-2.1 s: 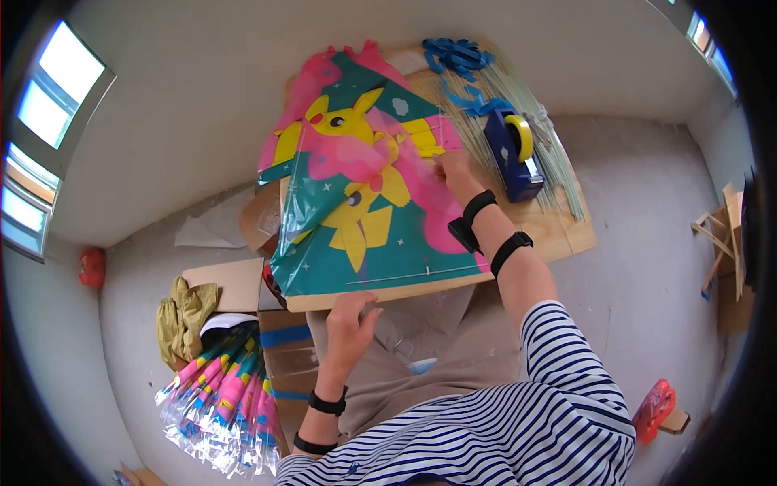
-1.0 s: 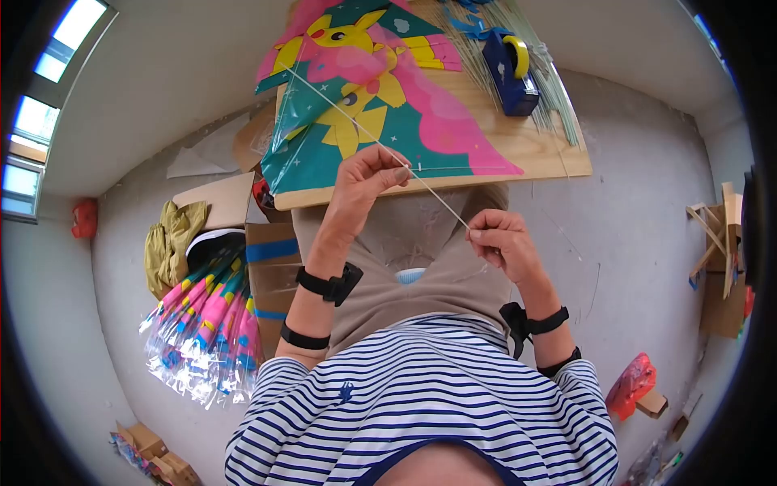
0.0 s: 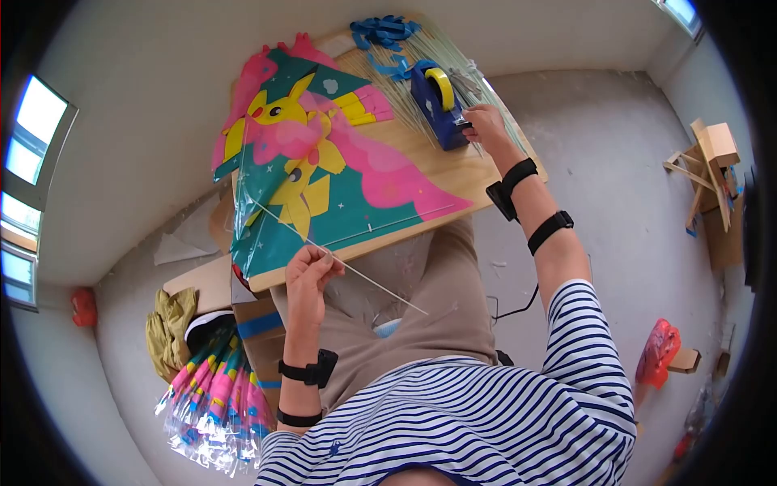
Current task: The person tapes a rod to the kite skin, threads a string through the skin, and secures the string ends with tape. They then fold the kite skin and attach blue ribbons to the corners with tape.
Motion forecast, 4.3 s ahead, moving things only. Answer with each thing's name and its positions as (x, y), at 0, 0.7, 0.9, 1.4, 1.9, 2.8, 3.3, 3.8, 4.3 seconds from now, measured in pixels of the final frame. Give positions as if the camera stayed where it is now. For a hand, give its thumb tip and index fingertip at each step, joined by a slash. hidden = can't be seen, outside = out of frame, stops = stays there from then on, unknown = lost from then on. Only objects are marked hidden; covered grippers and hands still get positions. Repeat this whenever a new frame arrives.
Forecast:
thin white rod: (336, 260) (395, 233) (464, 220) (499, 212) (477, 162) (502, 222) stops
strip of clear tape: (459, 117) (491, 156) (513, 197) (516, 222) (515, 225) (514, 235) (514, 226) (516, 236) (514, 234)
left hand: (326, 256)/(329, 257) (387, 228)/(390, 229) (457, 213)/(459, 216) (488, 200)/(490, 201) (472, 150)/(474, 150) (488, 208)/(491, 209) (493, 212)/(494, 212) stops
right hand: (462, 110)/(463, 112) (516, 189)/(515, 194) (555, 280)/(553, 284) (545, 286)/(544, 286) (546, 289)/(545, 288) (543, 299)/(540, 297) stops

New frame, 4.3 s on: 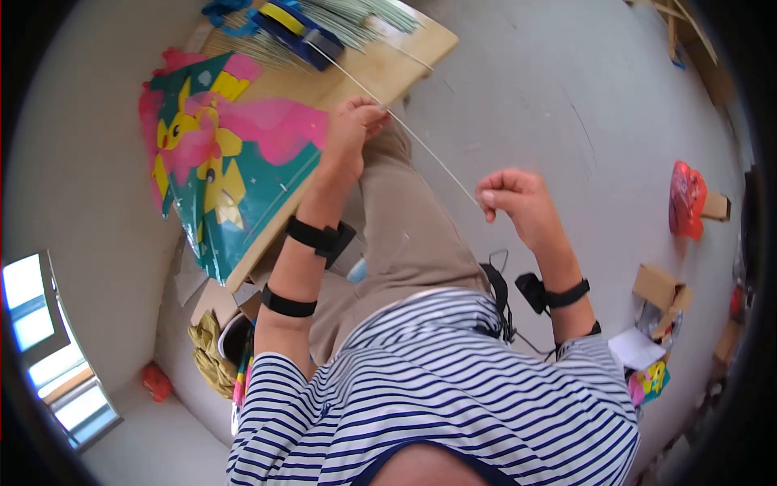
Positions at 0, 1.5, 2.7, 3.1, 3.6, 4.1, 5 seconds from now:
thin white rod: (393, 115) (393, 130) (276, 73) (262, 60) hidden hidden hidden
strip of clear tape: (413, 125) (418, 136) (404, 114) (406, 112) (396, 110) (394, 108) (297, 154)
left hand: (379, 106)/(381, 108) (377, 122)/(381, 117) (261, 69)/(263, 71) (256, 59)/(257, 57) (315, 45)/(318, 48) (317, 44)/(318, 46) (182, 158)/(174, 153)
right hand: (486, 195)/(481, 191) (489, 205)/(484, 202) (488, 193)/(485, 191) (484, 192)/(480, 189) (480, 192)/(476, 189) (476, 191)/(473, 188) (449, 185)/(448, 184)

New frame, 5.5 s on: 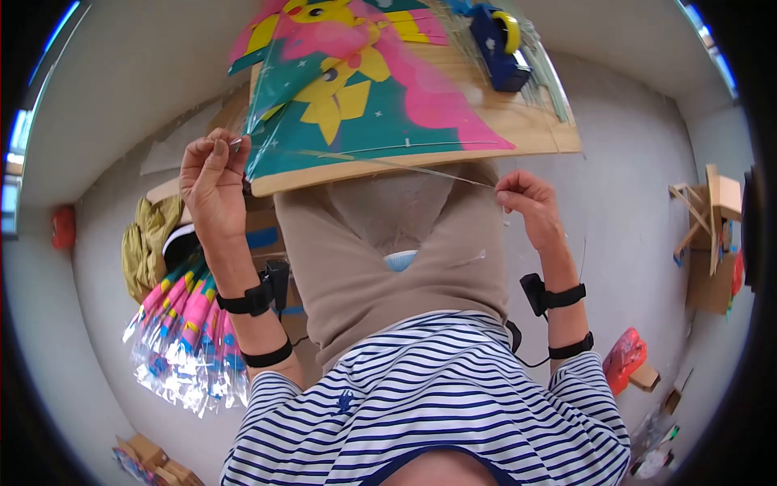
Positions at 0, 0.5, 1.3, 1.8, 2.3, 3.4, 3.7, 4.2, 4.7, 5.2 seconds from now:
strip of clear tape: (376, 163) (355, 174) (359, 173) (355, 179) (369, 173) (397, 129) (392, 120) (402, 135) (408, 137) (413, 137)
left hand: (220, 146)/(214, 144) (207, 177)/(195, 173) (219, 183)/(208, 174) (217, 184)/(203, 176) (236, 174)/(224, 160) (256, 133)/(254, 128) (268, 125)/(266, 120) (290, 138)/(287, 133) (303, 142)/(302, 138) (305, 142)/(304, 138)
right hand: (502, 196)/(500, 190) (502, 187)/(500, 178) (509, 180)/(506, 165) (506, 184)/(505, 177) (515, 177)/(514, 171) (523, 133)/(522, 133) (505, 123)/(506, 125) (511, 123)/(512, 122) (516, 120)/(516, 121) (518, 123)/(518, 125)

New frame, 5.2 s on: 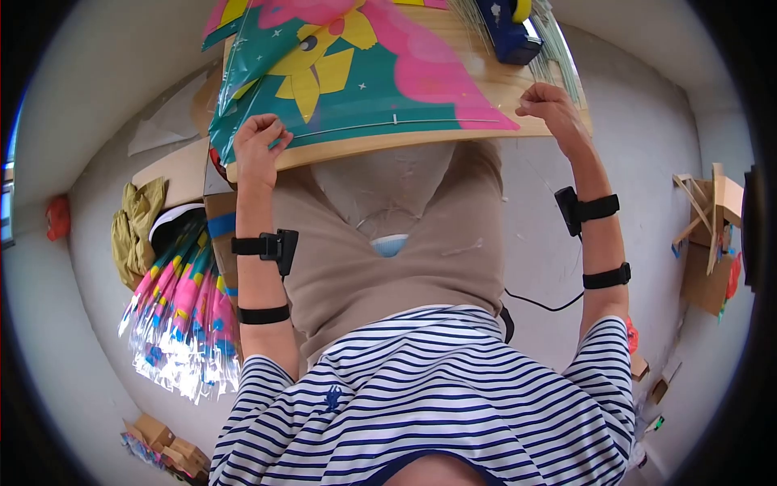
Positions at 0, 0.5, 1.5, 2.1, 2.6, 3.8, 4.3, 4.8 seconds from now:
right hand: (526, 104)/(526, 105) (523, 106)/(523, 108) (523, 108)/(524, 109) (522, 106)/(524, 109) (524, 111)/(523, 111) (511, 117)/(512, 117) stops

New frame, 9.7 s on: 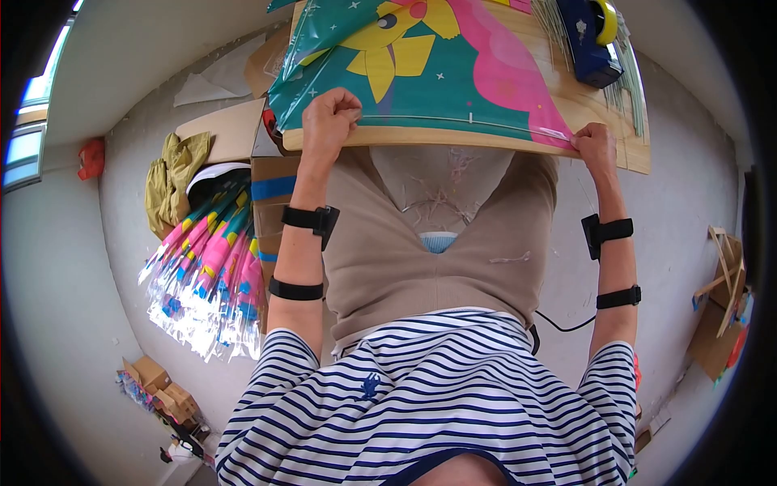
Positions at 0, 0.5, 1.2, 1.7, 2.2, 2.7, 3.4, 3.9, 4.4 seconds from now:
strip of clear tape: (469, 119) (469, 119) (469, 119) (469, 119) (470, 119) (469, 120) (469, 119) (464, 120) (444, 119)
left hand: (355, 111)/(357, 108) (355, 109)/(355, 107) (356, 112)/(355, 109) (356, 111)/(356, 111) (357, 113)/(351, 109) (360, 115)/(352, 112) (353, 117)/(340, 117) (393, 162)/(380, 120) (374, 169)/(343, 117)
right hand: (574, 138)/(578, 138) (575, 139)/(579, 139) (574, 139)/(578, 139) (573, 139)/(577, 139) (573, 139)/(577, 138) (573, 139)/(578, 137) (581, 136)/(583, 136) (492, 145)/(505, 105) (435, 166)/(439, 113)

